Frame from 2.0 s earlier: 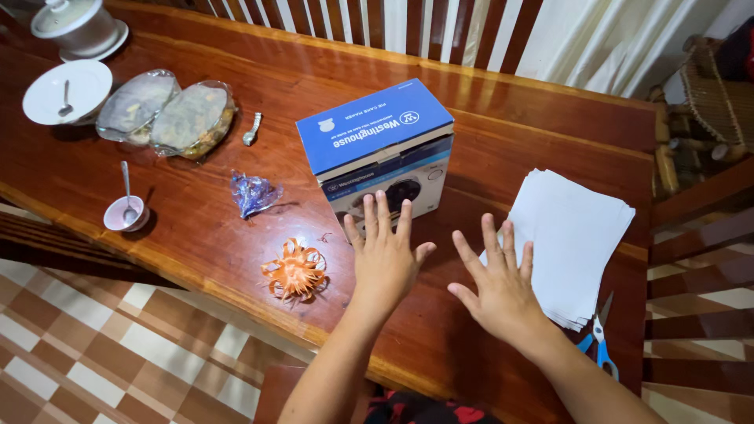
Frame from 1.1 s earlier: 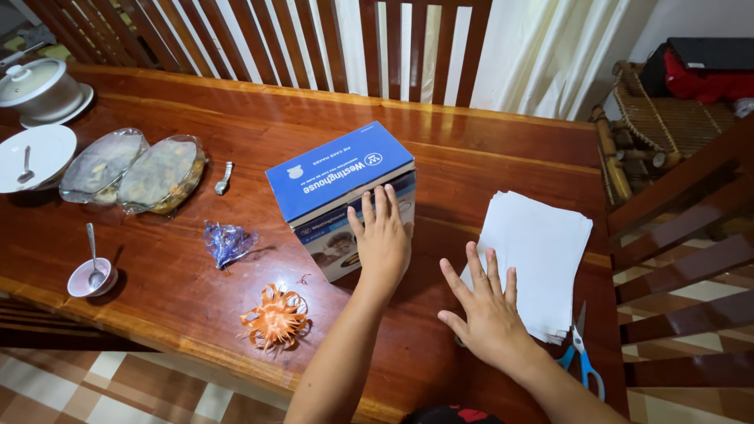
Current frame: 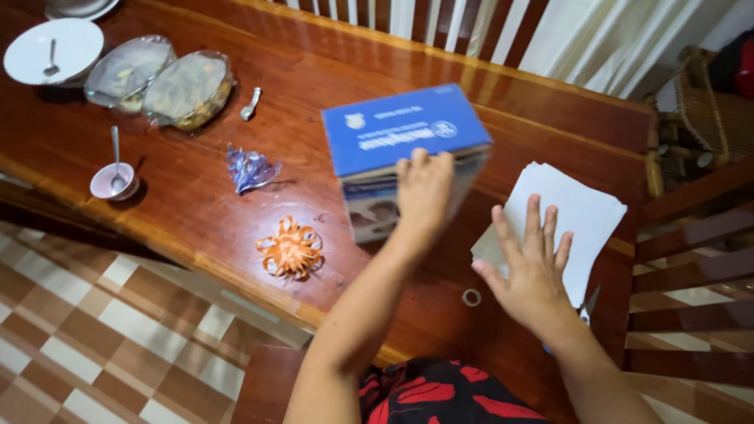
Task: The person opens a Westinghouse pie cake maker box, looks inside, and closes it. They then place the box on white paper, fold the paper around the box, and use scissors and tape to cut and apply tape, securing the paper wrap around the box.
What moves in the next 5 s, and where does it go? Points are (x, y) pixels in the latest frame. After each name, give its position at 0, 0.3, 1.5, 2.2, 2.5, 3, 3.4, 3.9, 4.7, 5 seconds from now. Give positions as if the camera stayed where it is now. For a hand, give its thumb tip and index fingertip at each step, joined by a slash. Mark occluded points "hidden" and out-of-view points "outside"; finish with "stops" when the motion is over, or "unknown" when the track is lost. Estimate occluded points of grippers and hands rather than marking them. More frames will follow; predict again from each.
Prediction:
blue and white Westinghouse pie cake maker box: (403, 159) (437, 199) (428, 186) (427, 181) (426, 181) (428, 187) (429, 190) (425, 180) (424, 201) (423, 205)
white pie cake maker appliance: hidden hidden (439, 213) (427, 218) (426, 216) (435, 220) (438, 222) (441, 221) (440, 225) (441, 229)
left hand: (443, 174)/(444, 169) (502, 226)/(498, 209) (358, 180)/(354, 165) (344, 203)/(346, 164) (345, 201)/(345, 164) (349, 204)/(349, 175) (343, 214)/(342, 184) (411, 255)/(402, 235) (426, 323)/(425, 309) (422, 329)/(421, 311)
right hand: (475, 266)/(496, 209) (489, 260)/(509, 206) (541, 180)/(555, 170) (467, 241)/(430, 193) (463, 236)/(431, 195) (457, 199)/(447, 183) (451, 196)/(454, 180) (443, 188)/(472, 192) (435, 184)/(461, 196) (438, 191)/(462, 204)

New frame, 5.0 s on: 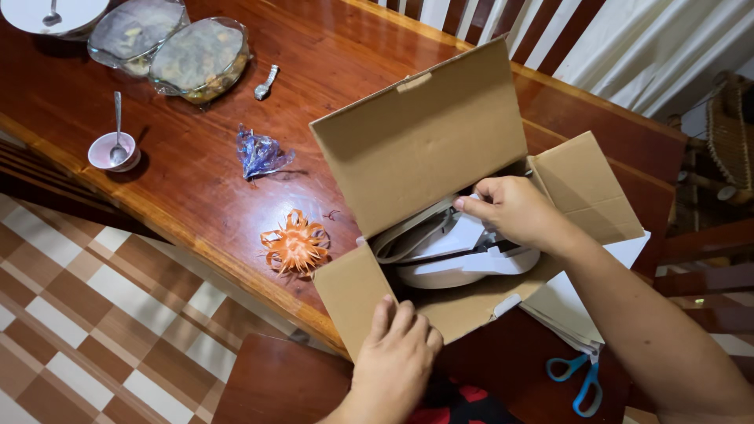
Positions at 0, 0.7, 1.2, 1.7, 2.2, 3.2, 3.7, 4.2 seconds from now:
blue and white Westinghouse pie cake maker box: (448, 224) (434, 214) (426, 210) (429, 208) (426, 203) (424, 214) (414, 201) (417, 196)
white pie cake maker appliance: (459, 247) (447, 246) (430, 242) (435, 233) (458, 226) stops
left hand: (427, 347)/(427, 328) (387, 315)/(393, 311) (388, 304)/(393, 298) (387, 285)/(393, 241) (430, 307)/(393, 238) (385, 191)/(318, 142) (395, 239)/(385, 191) (388, 188)/(375, 163)
right hand: (458, 203)/(481, 220) (452, 215)/(434, 208) (462, 273)/(416, 212) (452, 247)/(432, 172) (518, 224)/(529, 185) (469, 274)/(468, 266) (450, 206)/(457, 199) (431, 159)/(443, 121)

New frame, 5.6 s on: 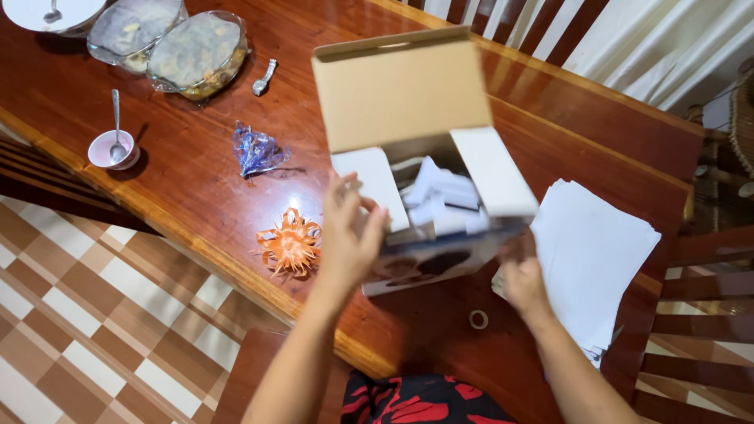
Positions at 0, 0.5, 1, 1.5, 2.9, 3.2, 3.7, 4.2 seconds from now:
blue and white Westinghouse pie cake maker box: (424, 188) (430, 186) (432, 219) (453, 243) (420, 195) (423, 197) (433, 221) (432, 218)
left hand: (381, 211)/(370, 203) (414, 239)/(409, 217) (344, 304)/(315, 309) (341, 348)/(313, 360) (408, 233)/(398, 203) (369, 164)/(335, 118) (368, 262)/(373, 215) (379, 257)/(392, 234)
right hand: (490, 241)/(514, 208) (480, 232)/(476, 218) (586, 258)/(589, 214) (644, 302)/(635, 276) (455, 266)/(475, 228) (451, 254)/(465, 222) (446, 266)/(457, 250) (449, 260)/(457, 250)

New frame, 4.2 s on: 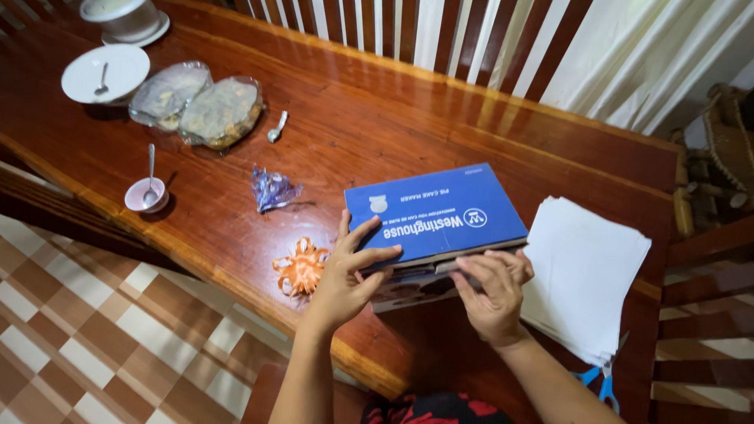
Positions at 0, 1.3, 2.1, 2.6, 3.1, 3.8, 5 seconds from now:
blue and white Westinghouse pie cake maker box: (434, 233) (430, 231) (422, 199) (408, 191) (416, 206) (440, 163) (440, 206)
left hand: (387, 274)/(397, 250) (396, 286)/(399, 262) (378, 204)/(355, 184) (372, 200)/(361, 176) (366, 244)/(318, 199) (323, 150)/(358, 128) (346, 200)/(370, 169)
right hand: (453, 273)/(459, 262) (450, 262)/(450, 256) (432, 305)/(450, 260) (438, 230)/(432, 203) (492, 222)/(536, 185) (487, 165)/(509, 129) (482, 234)/(502, 189)

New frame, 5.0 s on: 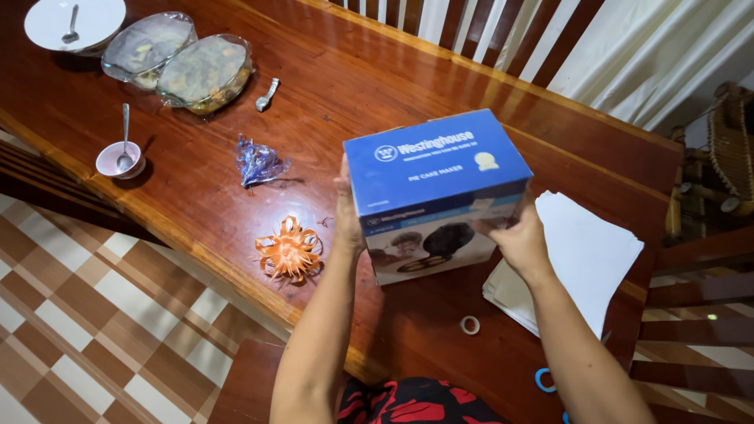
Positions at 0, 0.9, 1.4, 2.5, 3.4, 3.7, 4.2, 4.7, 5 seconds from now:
left hand: (335, 181)/(363, 149) (407, 181)/(370, 138) (401, 221)/(364, 182) (482, 275)/(482, 268) (478, 284)/(473, 284) (489, 285)/(482, 284) (542, 302)/(528, 298) (536, 297)/(523, 292) (514, 288)/(510, 274)
right hand: (473, 225)/(499, 180) (459, 222)/(483, 169) (561, 264)/(602, 248) (543, 301)/(602, 289) (542, 304)/(591, 285) (542, 304)/(584, 287) (535, 275)/(535, 272) (531, 275)/(519, 273) (539, 273)/(535, 274)

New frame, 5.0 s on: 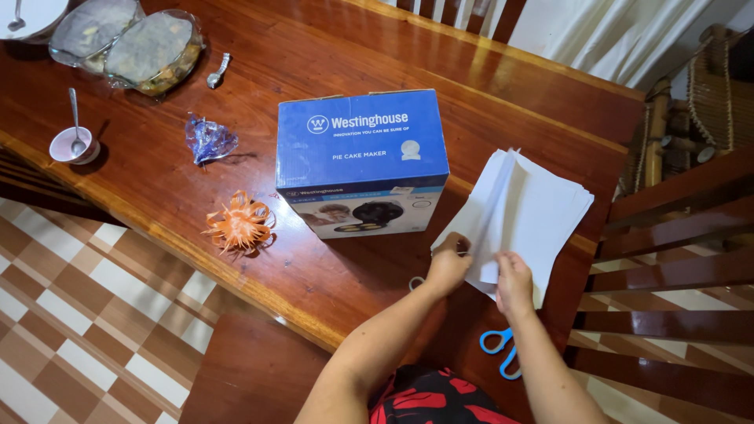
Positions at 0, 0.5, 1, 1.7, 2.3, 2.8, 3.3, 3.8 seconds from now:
blue and white Westinghouse pie cake maker box: (363, 163) (363, 163) (363, 163) (359, 162) (356, 184) (355, 187) (358, 191) (355, 194)
white paper sheet: (524, 226) (562, 221) (536, 272) (536, 272) (536, 272) (536, 272) (536, 272) (528, 273)
left hand: (473, 250)/(470, 237) (459, 244)/(465, 236) (346, 234)/(292, 211) (330, 167)/(311, 151) (324, 170)/(325, 182) (329, 116)/(367, 133) (332, 132)/(356, 143) (313, 178)/(310, 160)
right hand: (494, 233)/(492, 234) (500, 232)/(507, 229) (435, 225)/(465, 192) (418, 205)/(440, 197) (413, 233)/(437, 217) (453, 148)/(444, 149) (446, 158)/(410, 164) (534, 278)/(590, 284)

